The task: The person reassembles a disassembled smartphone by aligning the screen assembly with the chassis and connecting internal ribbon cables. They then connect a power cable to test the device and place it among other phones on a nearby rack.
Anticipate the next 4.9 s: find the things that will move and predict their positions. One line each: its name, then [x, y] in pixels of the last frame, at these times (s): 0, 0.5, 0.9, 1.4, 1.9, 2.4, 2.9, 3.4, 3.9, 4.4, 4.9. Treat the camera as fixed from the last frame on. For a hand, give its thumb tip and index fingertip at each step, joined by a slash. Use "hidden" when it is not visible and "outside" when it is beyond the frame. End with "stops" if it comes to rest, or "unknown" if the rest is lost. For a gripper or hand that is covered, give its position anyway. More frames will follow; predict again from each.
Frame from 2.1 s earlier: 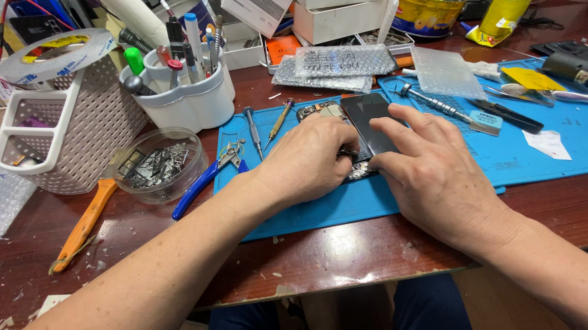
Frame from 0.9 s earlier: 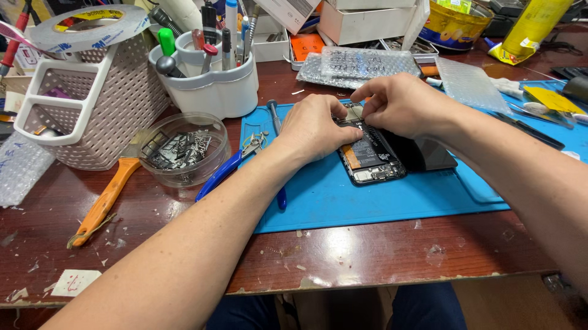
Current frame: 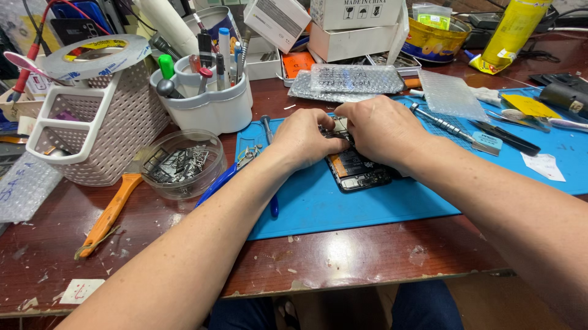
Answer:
left hand: [346, 150]/[330, 130] [345, 150]/[329, 129] [347, 150]/[328, 129] [347, 148]/[328, 128] [348, 148]/[329, 128] [347, 149]/[326, 122] [344, 151]/[325, 121] [296, 134]/[303, 129] [314, 145]/[309, 143] [317, 149]/[313, 146] [318, 147]/[311, 147]
right hand: [353, 127]/[337, 113] [356, 126]/[341, 110] [360, 133]/[350, 126] [365, 130]/[359, 121] [364, 134]/[354, 129] [365, 133]/[355, 125] [362, 135]/[352, 128] [361, 136]/[350, 131] [342, 140]/[334, 128] [337, 149]/[329, 129] [337, 151]/[330, 128]

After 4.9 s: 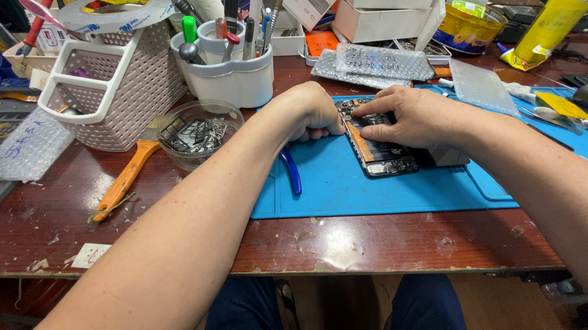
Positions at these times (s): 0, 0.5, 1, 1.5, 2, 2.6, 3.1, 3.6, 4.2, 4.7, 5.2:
right hand: [361, 138]/[354, 115] [359, 138]/[353, 115] [360, 139]/[354, 114] [357, 137]/[355, 116] [358, 137]/[353, 116] [360, 139]/[355, 119] [360, 135]/[356, 119] [353, 118]/[357, 120] stops

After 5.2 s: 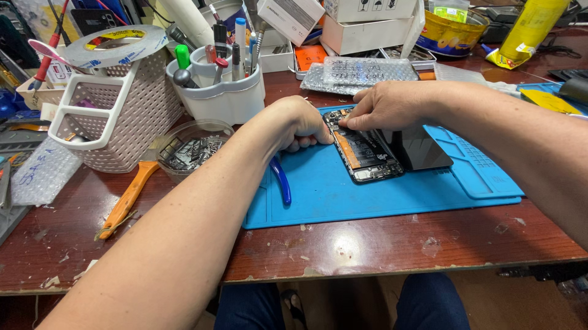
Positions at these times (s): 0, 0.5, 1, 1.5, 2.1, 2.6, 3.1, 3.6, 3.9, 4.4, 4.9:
left hand: [331, 141]/[323, 140] [331, 142]/[322, 139] [331, 142]/[323, 140] [332, 143]/[323, 140] [331, 142]/[323, 141] [329, 144]/[320, 140] [324, 119]/[318, 124] [324, 124]/[321, 126] [374, 160]/[363, 145] [386, 141]/[379, 148] [364, 116]/[364, 135]
right hand: [342, 127]/[345, 128] [344, 127]/[344, 126] [344, 128]/[345, 127] [352, 133]/[341, 129] [352, 134]/[340, 131] [355, 132]/[339, 131] [394, 113]/[384, 96] [439, 125]/[432, 109] [431, 150]/[425, 131] [434, 156]/[430, 140] [427, 160]/[425, 145]

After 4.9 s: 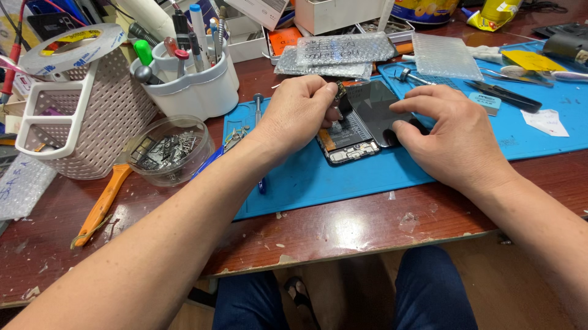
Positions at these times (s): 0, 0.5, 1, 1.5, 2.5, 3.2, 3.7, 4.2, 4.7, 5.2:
black phone screen assembly: [381, 112] [372, 111] [366, 106] stops
black ribbon cable with connector: [343, 101] [350, 116] [351, 122] [351, 117] [333, 91] [330, 83] [326, 80] [321, 79] stops
left hand: [334, 85]/[337, 104] [348, 103]/[342, 117] [353, 110]/[346, 123] [351, 108]/[347, 118] [313, 74]/[319, 91] [308, 60]/[312, 79] [301, 57]/[306, 76] [289, 62]/[296, 76] stops
right hand: [399, 124]/[397, 109] [383, 152]/[378, 145] [386, 157]/[377, 140] [382, 153]/[378, 139] [379, 156]/[377, 142] stops

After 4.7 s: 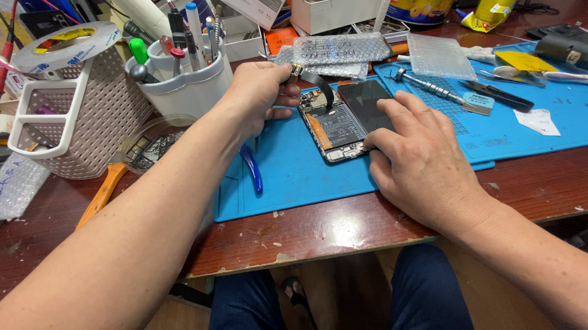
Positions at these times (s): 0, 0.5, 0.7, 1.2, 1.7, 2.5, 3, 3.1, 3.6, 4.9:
opened smartphone chassis: [333, 125] [333, 125] [333, 125] [333, 125] [333, 125] [336, 120] [339, 108] [343, 110] [338, 102] [298, 101]
black phone screen assembly: [367, 106] [367, 106] [367, 106] [367, 106] [367, 106] [371, 99] [375, 103] [380, 103] [394, 70] [358, 87]
black ribbon cable with connector: [318, 81] [317, 80] [318, 82] [317, 81] [331, 91] hidden hidden hidden hidden hidden
left hand: [289, 64]/[295, 79] [288, 65]/[294, 79] [287, 66]/[294, 79] [287, 66]/[294, 78] [310, 72]/[315, 89] [310, 72]/[294, 88] [338, 95]/[337, 95] [340, 98]/[338, 98] [332, 98]/[335, 95] [324, 85]/[309, 78]
right hand: [375, 158]/[373, 143] [375, 159]/[373, 143] [376, 159]/[374, 143] [376, 159]/[374, 143] [375, 159]/[373, 143] [374, 125]/[376, 113] [393, 114]/[396, 92] [391, 111]/[400, 86] [412, 64]/[401, 69] [355, 82]/[343, 86]

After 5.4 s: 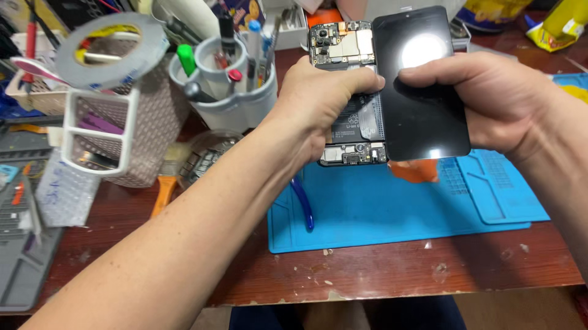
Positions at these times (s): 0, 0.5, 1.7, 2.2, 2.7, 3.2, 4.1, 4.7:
opened smartphone chassis: [347, 95] outside outside outside outside outside outside outside
black phone screen assembly: [421, 84] outside outside outside outside outside outside outside
left hand: [379, 79]/[369, 64] outside outside outside outside outside outside outside
right hand: [412, 73]/[389, 73] outside outside outside outside outside outside outside

